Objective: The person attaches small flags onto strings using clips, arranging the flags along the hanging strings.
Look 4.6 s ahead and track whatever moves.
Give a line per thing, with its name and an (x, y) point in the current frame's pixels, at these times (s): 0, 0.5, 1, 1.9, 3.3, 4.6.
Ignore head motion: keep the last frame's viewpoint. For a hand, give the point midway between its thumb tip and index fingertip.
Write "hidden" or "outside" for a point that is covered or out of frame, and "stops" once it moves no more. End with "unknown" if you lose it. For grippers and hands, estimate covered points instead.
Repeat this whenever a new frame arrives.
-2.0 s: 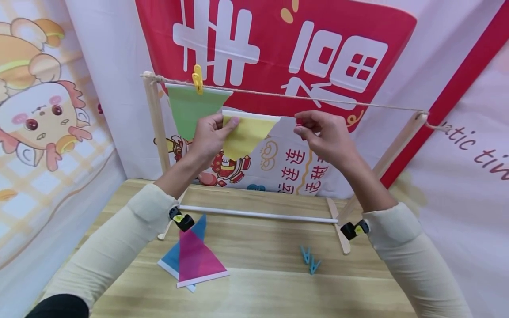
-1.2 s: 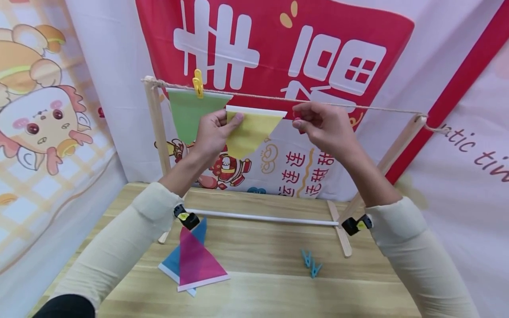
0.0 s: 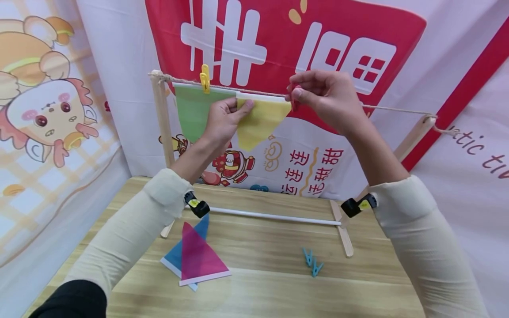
red clothespin: (293, 95) (289, 86) (276, 81) (265, 86) (264, 90) (264, 90)
right hand: (287, 87) (285, 71) (275, 61) (259, 69) (258, 74) (281, 74)

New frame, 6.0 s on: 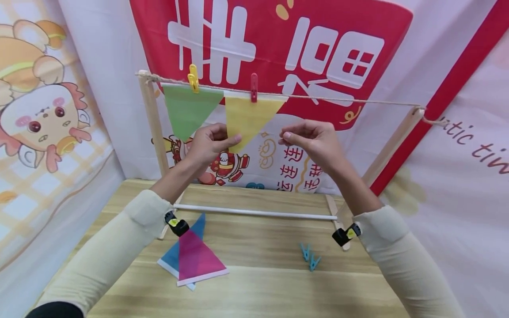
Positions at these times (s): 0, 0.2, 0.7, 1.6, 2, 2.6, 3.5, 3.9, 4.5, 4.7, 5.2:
left hand: (237, 133) (233, 136) (227, 146) (222, 171) (220, 184) (219, 195) (217, 210) (216, 222) (211, 255) (208, 263) (204, 272)
right hand: (279, 132) (281, 140) (290, 163) (297, 189) (300, 201) (299, 217) (302, 232) (301, 235) (300, 241) (299, 242) (299, 245)

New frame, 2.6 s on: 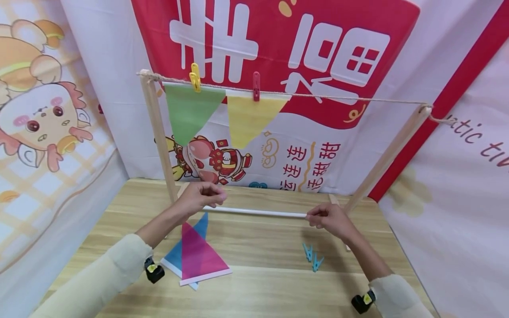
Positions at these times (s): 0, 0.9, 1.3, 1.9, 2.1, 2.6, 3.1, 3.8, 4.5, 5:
pink triangular flag: (200, 259) (200, 259) (200, 259) (200, 259) (200, 259) (198, 264) (197, 264) (198, 262) (203, 255) (210, 240)
blue clothespin: (309, 253) (309, 253) (309, 253) (309, 253) (309, 253) (309, 256) (310, 255) (310, 254) (306, 244) (305, 240)
left hand: (221, 195) (219, 210) (219, 221) (213, 254) (211, 263) (207, 271) (204, 274) (202, 275) (203, 254) (213, 234)
right hand: (302, 216) (305, 232) (304, 235) (303, 241) (302, 242) (302, 245) (300, 243) (300, 244) (295, 239) (295, 233)

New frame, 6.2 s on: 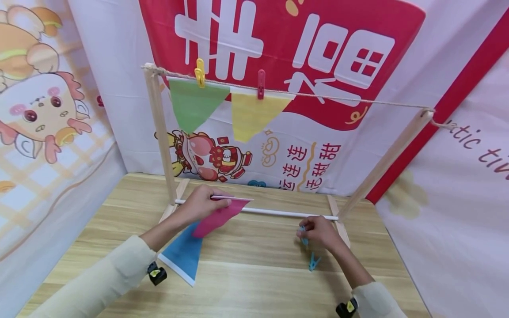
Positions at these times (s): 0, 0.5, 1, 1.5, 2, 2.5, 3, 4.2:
pink triangular flag: (220, 215) (228, 208) (227, 195) (232, 188) (237, 183) (238, 177) (241, 168) (251, 156)
blue clothespin: (304, 236) (304, 236) (304, 235) (306, 225) (308, 208) (311, 193) (312, 180) (312, 161)
left hand: (228, 200) (230, 195) (226, 184) (231, 178) (233, 173) (233, 166) (236, 155) (246, 142)
right hand: (294, 230) (293, 230) (294, 228) (297, 218) (299, 203) (302, 189) (303, 178) (303, 155)

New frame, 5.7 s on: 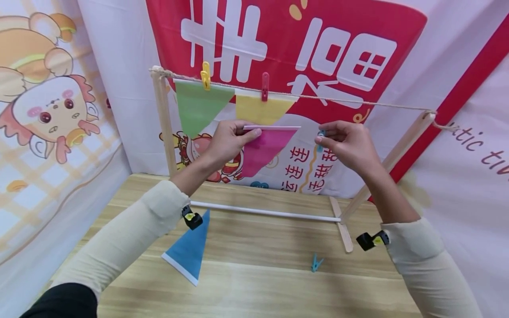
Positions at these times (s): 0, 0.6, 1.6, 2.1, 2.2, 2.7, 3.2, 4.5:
pink triangular flag: (266, 146) (274, 142) (285, 135) (292, 133) (294, 132) (306, 130) (313, 126) (315, 122)
blue clothespin: (321, 140) (320, 134) (326, 114) (328, 105) (327, 104) (327, 90) (329, 85) (326, 92)
left hand: (257, 130) (266, 127) (277, 118) (284, 116) (286, 115) (295, 114) (302, 108) (304, 102)
right hand: (312, 134) (312, 125) (318, 101) (319, 92) (319, 90) (320, 78) (323, 71) (320, 75)

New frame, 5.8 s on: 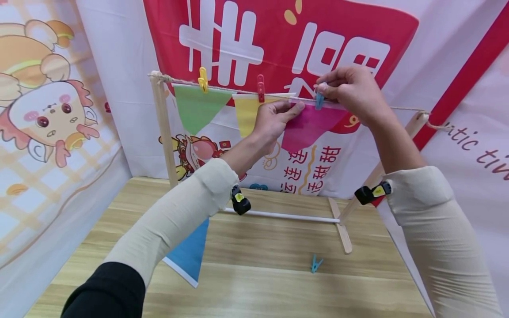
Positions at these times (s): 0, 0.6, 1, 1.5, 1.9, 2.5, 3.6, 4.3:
left hand: (299, 103) (298, 107) (298, 110) (295, 118) (289, 122) (282, 131) (268, 146) (259, 161)
right hand: (313, 83) (315, 88) (319, 87) (329, 80) (333, 83) (326, 98) (315, 133) (309, 166)

